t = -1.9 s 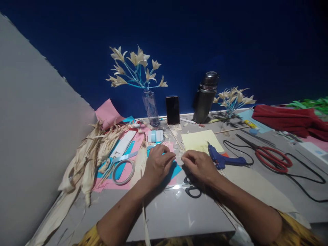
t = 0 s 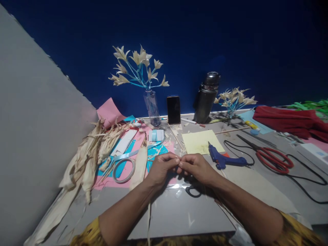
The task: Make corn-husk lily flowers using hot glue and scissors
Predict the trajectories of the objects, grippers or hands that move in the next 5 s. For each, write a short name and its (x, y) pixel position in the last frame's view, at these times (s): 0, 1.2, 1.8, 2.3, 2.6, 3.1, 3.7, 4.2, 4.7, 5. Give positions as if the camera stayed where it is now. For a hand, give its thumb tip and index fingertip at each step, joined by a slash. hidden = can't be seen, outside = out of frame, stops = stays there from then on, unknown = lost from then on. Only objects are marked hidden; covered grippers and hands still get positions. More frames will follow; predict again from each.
long narrow corn-husk strip: (150, 215) (153, 219) (152, 229) (157, 202) (161, 195) (160, 198) (156, 209) stops
left hand: (181, 160)/(179, 162) (180, 158)/(175, 163) (181, 162)/(174, 164) (180, 160)/(176, 162) (180, 160)/(178, 165) (177, 154)/(172, 157) (182, 159)/(177, 161) (184, 163)/(180, 165) (182, 161)/(179, 161) (181, 160)/(177, 159)
right hand: (178, 165)/(178, 172) (181, 167)/(178, 169) (182, 168)/(180, 174) (180, 165)/(181, 171) (180, 166)/(182, 174) (182, 158)/(180, 163) (178, 160)/(179, 159) (179, 162)/(181, 162) (184, 149)/(182, 156) (182, 152)/(184, 156)

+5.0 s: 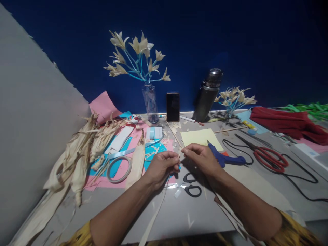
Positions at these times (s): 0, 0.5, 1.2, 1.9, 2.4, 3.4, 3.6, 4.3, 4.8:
small corn-husk petal: hidden hidden hidden hidden hidden (181, 135) (176, 154) (173, 157) (175, 152)
left hand: (181, 159)/(177, 158) (175, 151)/(169, 152) (131, 165)/(127, 167) (158, 163)/(153, 165) (171, 148)/(166, 149) (165, 146)/(161, 148) (170, 150)/(166, 151) (171, 151)/(166, 152) (174, 157)/(169, 157)
right hand: (183, 150)/(184, 155) (203, 153)/(203, 157) (174, 168)/(174, 170) (179, 148)/(174, 146) (214, 151)/(216, 158) (183, 138)/(186, 138) (181, 158)/(183, 157) (173, 155)/(178, 159) (176, 149)/(180, 151)

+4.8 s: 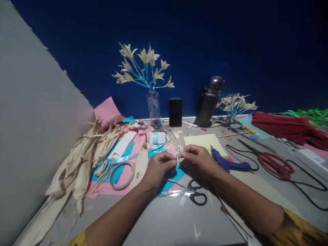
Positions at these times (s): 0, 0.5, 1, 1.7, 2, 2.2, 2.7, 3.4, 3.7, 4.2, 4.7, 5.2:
small corn-husk petal: (179, 157) (180, 155) (184, 151) (175, 157) (174, 155) (173, 154) (169, 150) (168, 150) (168, 150) (168, 149) (173, 151) (173, 151)
small corn-husk petal: hidden hidden hidden hidden hidden hidden hidden (183, 128) (178, 152) (173, 155) (178, 151) (178, 151)
left hand: (178, 162)/(174, 162) (175, 157)/(171, 160) (169, 159)/(166, 155) (177, 160)/(173, 165) (176, 160)/(171, 165) (174, 159)/(170, 163) (171, 154)/(167, 159) (170, 153)/(167, 158) (172, 154)/(169, 157) (172, 154)/(168, 155) (175, 156)/(171, 159) (175, 156)/(171, 158)
right hand: (181, 154)/(185, 156) (180, 156)/(183, 158) (184, 151)/(187, 153) (188, 150)/(187, 153) (191, 128)/(192, 128) (184, 127)/(188, 126) (192, 127)/(194, 130) (184, 124)/(187, 129) (179, 146)/(183, 151) (174, 156)/(176, 157) (177, 154)/(181, 158) (177, 153)/(181, 158)

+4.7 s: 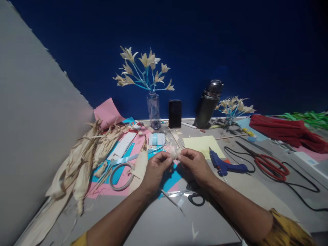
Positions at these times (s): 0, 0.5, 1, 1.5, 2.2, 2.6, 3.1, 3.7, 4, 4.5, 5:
blue hot glue gun: (221, 165) (221, 165) (221, 165) (221, 165) (221, 165) (221, 165) (221, 165) (221, 165) (220, 163) (221, 163) (237, 154)
small corn-husk petal: (173, 153) (173, 153) (172, 152) (174, 156) (174, 156) (174, 155) (175, 156) (179, 158) (180, 158) (188, 168) (193, 162)
small corn-husk petal: (178, 153) (178, 153) (177, 153) (177, 154) (178, 156) (177, 155) (180, 157) (184, 163) (185, 163) (191, 172) (196, 165)
left hand: (174, 158)/(171, 160) (175, 158)/(170, 160) (175, 159)/(172, 160) (176, 160)/(171, 160) (177, 161)/(173, 161) (177, 160)/(172, 163) (178, 161)/(172, 163) (184, 166)/(178, 168) (184, 165)/(178, 168) (184, 165)/(185, 169) (191, 162)/(190, 167)
right hand: (177, 156)/(181, 160) (177, 155)/(180, 160) (176, 156)/(179, 160) (176, 157)/(179, 160) (175, 158)/(178, 162) (176, 158)/(179, 163) (180, 158)/(183, 162) (206, 168)/(205, 168) (233, 171)/(222, 160) (230, 170)/(222, 163) (243, 163)/(234, 154)

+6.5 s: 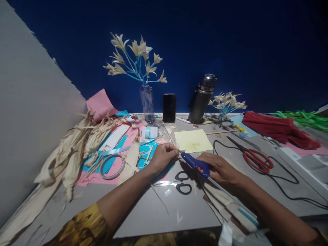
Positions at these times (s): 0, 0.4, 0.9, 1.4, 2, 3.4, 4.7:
blue hot glue gun: (198, 165) (199, 164) (199, 164) (200, 164) (199, 164) hidden (212, 153)
small corn-husk petal: (179, 154) (179, 154) (180, 155) (180, 155) (179, 155) (176, 145) (178, 146)
right hand: (201, 169)/(195, 169) (201, 168)/(197, 168) (202, 167)/(200, 168) (203, 167)/(201, 167) (202, 167)/(201, 167) (184, 146)/(187, 151) (177, 149)/(181, 152)

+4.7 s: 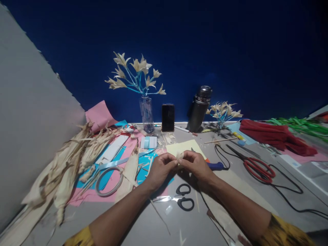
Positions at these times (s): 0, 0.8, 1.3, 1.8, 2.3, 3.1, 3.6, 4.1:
right hand: (178, 161)/(181, 163) (181, 157)/(183, 161) (185, 154)/(186, 157) (184, 156)/(183, 158) (183, 159)/(183, 160) (184, 156)/(187, 161) (184, 155)/(185, 162) (183, 162)/(182, 162)

